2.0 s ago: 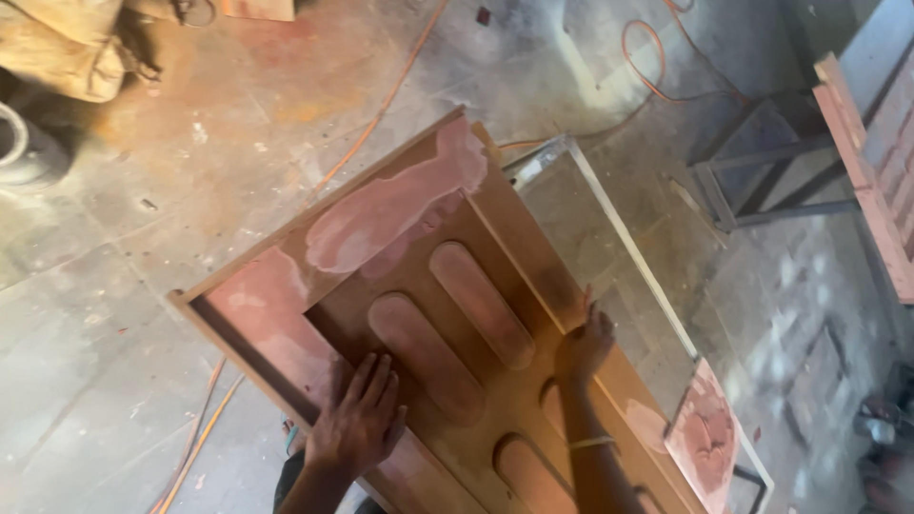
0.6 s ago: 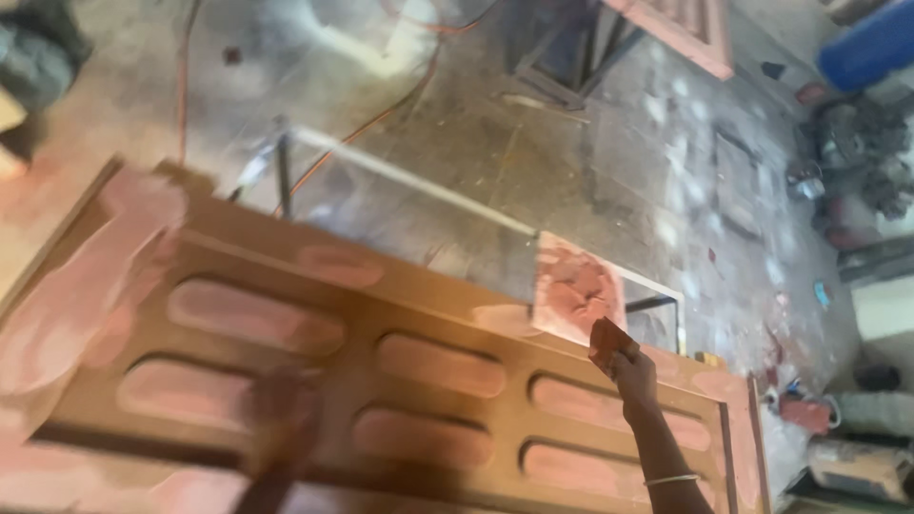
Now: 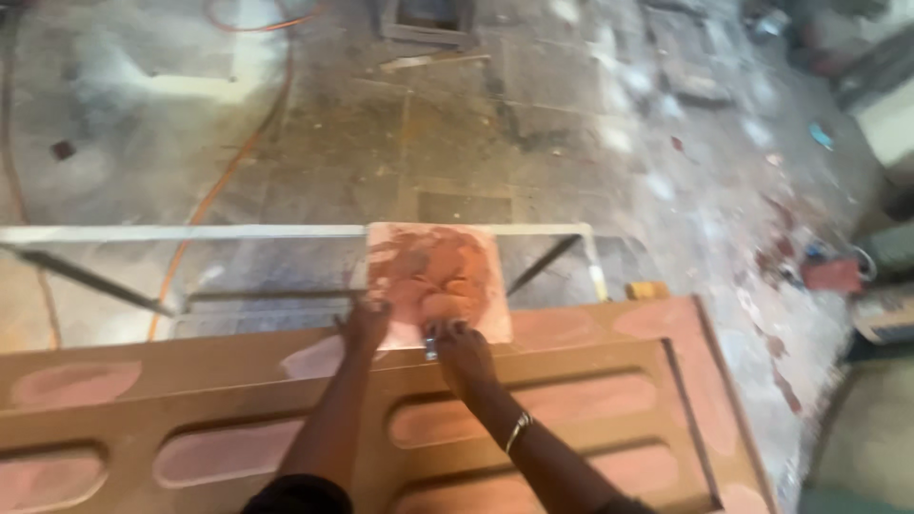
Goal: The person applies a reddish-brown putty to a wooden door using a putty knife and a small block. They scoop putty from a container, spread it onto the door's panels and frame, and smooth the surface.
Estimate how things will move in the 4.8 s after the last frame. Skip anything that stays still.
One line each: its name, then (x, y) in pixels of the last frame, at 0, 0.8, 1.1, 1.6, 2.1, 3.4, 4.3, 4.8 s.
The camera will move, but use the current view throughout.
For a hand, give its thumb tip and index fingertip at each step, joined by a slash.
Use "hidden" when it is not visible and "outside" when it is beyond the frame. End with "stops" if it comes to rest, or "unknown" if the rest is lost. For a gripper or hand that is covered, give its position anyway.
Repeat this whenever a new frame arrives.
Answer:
square mixing board with putty: (437, 284) (579, 398) outside outside outside outside (767, 300) (757, 295)
flat putty knife: (443, 331) (764, 508) outside outside outside outside (790, 291) (772, 290)
left hand: (394, 313)/(358, 298) (511, 415)/(516, 397) outside outside outside outside (764, 277)/(757, 284) (760, 278)/(755, 277)
right hand: (445, 351)/(436, 336) outside outside outside outside outside (787, 293)/(792, 293) (766, 290)/(771, 291)

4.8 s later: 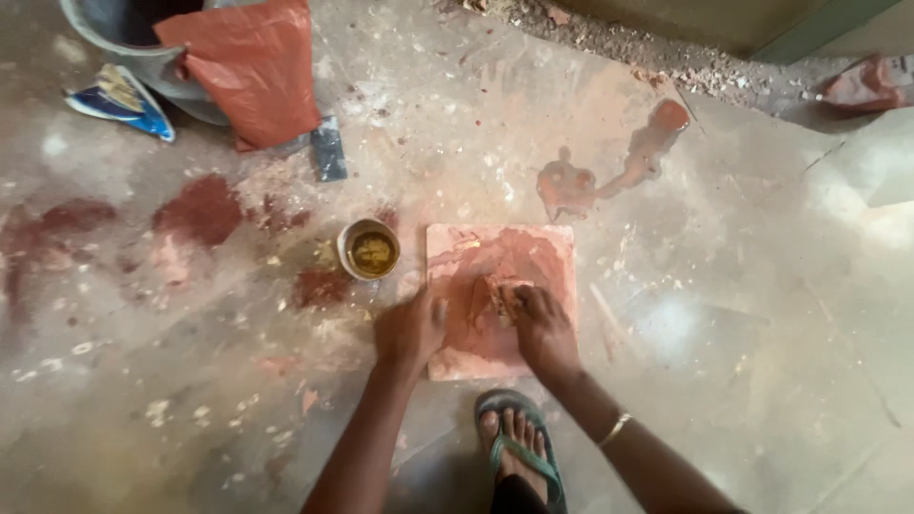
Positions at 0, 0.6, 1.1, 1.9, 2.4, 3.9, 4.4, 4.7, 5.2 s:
flat putty knife: (504, 298) (467, 333) (485, 337) (527, 305) (523, 306) (493, 299) (486, 310) (506, 328) (586, 315)
small cup of yellowish liquid: (370, 250) (369, 250) (425, 272) (463, 297) (459, 296) (365, 300) (365, 312) stops
left hand: (441, 309)/(431, 311) (390, 292)/(320, 233) (437, 296)/(405, 246) (464, 345)/(477, 274) (446, 314)/(482, 270) (391, 312)/(330, 290) (436, 355)/(385, 342) (468, 366)/(426, 346) (462, 365)/(419, 350)
right hand: (524, 323)/(512, 305) (485, 338)/(480, 329) (502, 335)/(490, 328) (525, 299)/(531, 310) (519, 294)/(528, 311) (500, 302)/(501, 305) (506, 307)/(502, 303) (505, 348)/(496, 329) (594, 302)/(584, 308)

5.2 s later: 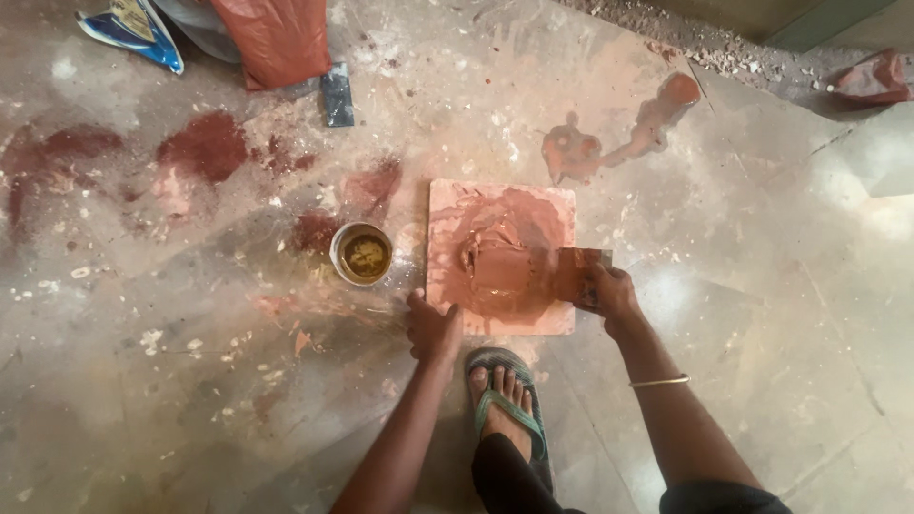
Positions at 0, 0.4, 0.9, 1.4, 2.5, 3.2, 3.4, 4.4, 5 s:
square mixing board with putty: (501, 258) (527, 251) (673, 248) hidden hidden hidden hidden hidden hidden
flat putty knife: (583, 276) (549, 219) (738, 292) hidden hidden hidden hidden hidden hidden
left hand: (457, 313)/(415, 298) (493, 269)/(494, 277) (602, 300)/(595, 318) unknown
right hand: (591, 261)/(581, 269) (568, 223)/(557, 199) (760, 277)/(721, 288) unknown

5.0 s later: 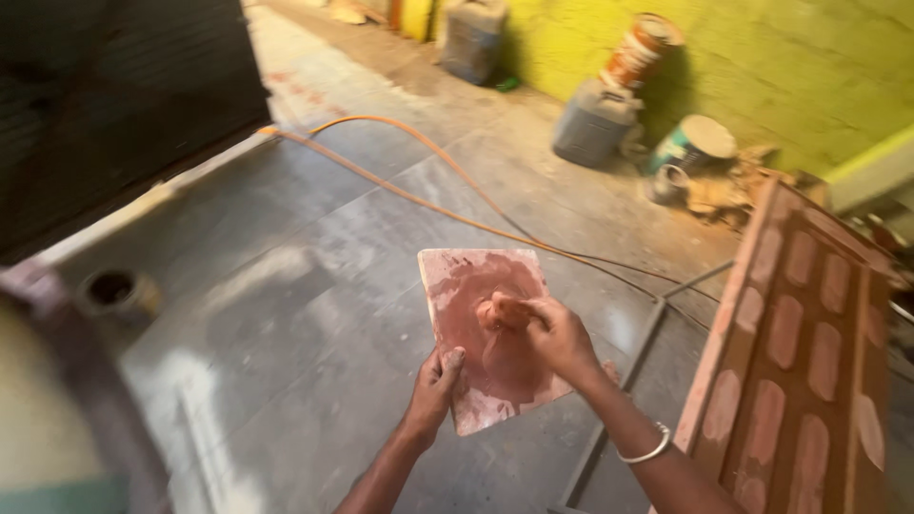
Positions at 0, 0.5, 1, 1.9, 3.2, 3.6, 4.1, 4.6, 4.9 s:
square mixing board with putty: (493, 336) (591, 258) (672, 219) (756, 165) (891, 300) (865, 338) stops
flat putty knife: (513, 310) (604, 241) (673, 214) (776, 147) outside (906, 310) (874, 309) (869, 305) (880, 298)
left hand: (458, 350)/(467, 355) (551, 259)/(557, 269) (639, 216)/(645, 226) (726, 147)/(734, 161) (874, 272)/(872, 279) (860, 306)/(842, 314) (879, 309)/(839, 302) (884, 293)/(869, 293) (855, 290)/(865, 296)
right hand: (530, 321)/(516, 301) (613, 251)/(606, 235) (673, 206)/(684, 222) (786, 152)/(780, 146) outside (894, 307)/(902, 308) (867, 309)/(880, 311) (869, 307)/(872, 308) (880, 301)/(885, 301)

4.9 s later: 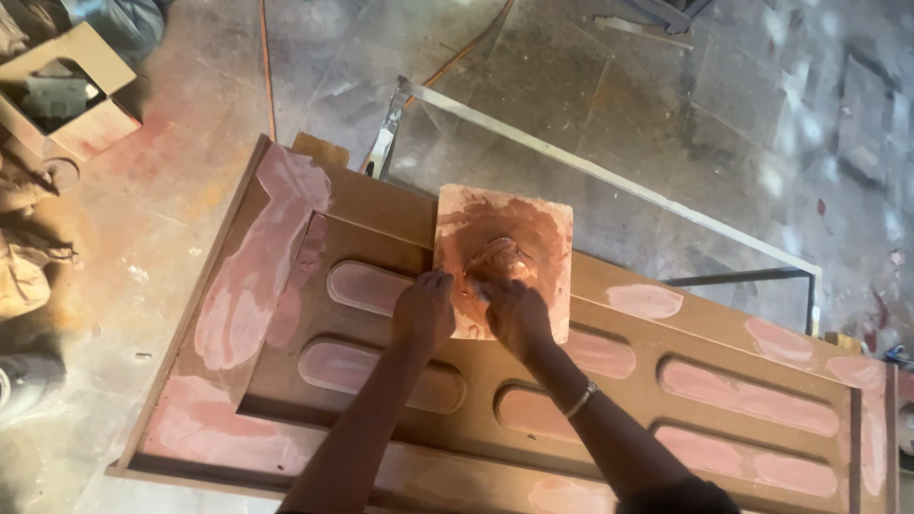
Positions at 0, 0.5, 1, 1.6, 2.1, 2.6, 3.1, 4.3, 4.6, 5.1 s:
flat putty knife: (481, 288) (518, 296) (475, 286) (525, 292) (547, 337) (479, 383) (349, 308) (236, 266) (235, 286) (290, 362)
left hand: (446, 299)/(448, 277) (445, 302)/(449, 289) (441, 294)/(447, 270) (435, 305)/(444, 283) (499, 363)/(499, 352) (441, 366)/(454, 350) (315, 306)/(331, 293) (201, 267)/(224, 245) (198, 280)/(223, 259) (267, 336)/(297, 318)
right hand: (496, 297)/(484, 281) (515, 318)/(501, 300) (490, 305)/(480, 289) (528, 322)/(518, 307) (569, 318)/(556, 304) (575, 374)/(563, 343) (411, 355)/(394, 336) (315, 245)/(313, 221) (287, 354)/(278, 323) (365, 351)/(317, 319)

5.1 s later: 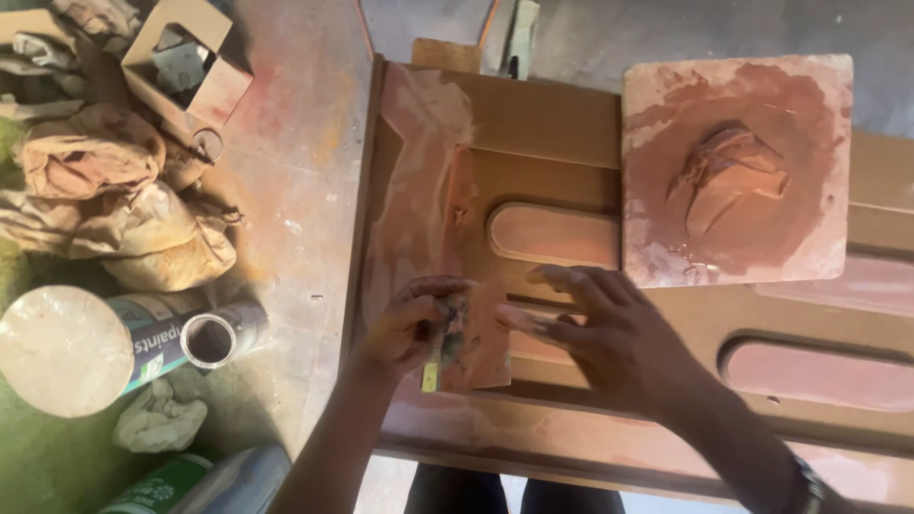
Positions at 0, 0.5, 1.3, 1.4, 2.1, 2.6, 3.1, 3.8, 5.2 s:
flat putty knife: (470, 340) (496, 370) (399, 336) (397, 345) (388, 368) (460, 425) (666, 311) (737, 203) (450, 377)
left hand: (438, 312)/(466, 286) (466, 344)/(491, 325) (359, 354)/(377, 305) (357, 362)/(376, 311) (348, 384)/(363, 337) (419, 400)/(442, 370) (622, 333)/(621, 300) (635, 343)/(641, 284) (389, 373)/(408, 341)
right hand: (571, 335)/(508, 306) (578, 364)/(540, 334) (458, 332)/(437, 298) (456, 363)/(437, 332) (442, 412)/(426, 380) (527, 416)/(486, 384) (660, 361)/(658, 318) (735, 238)/(710, 205) (479, 385)/(465, 369)

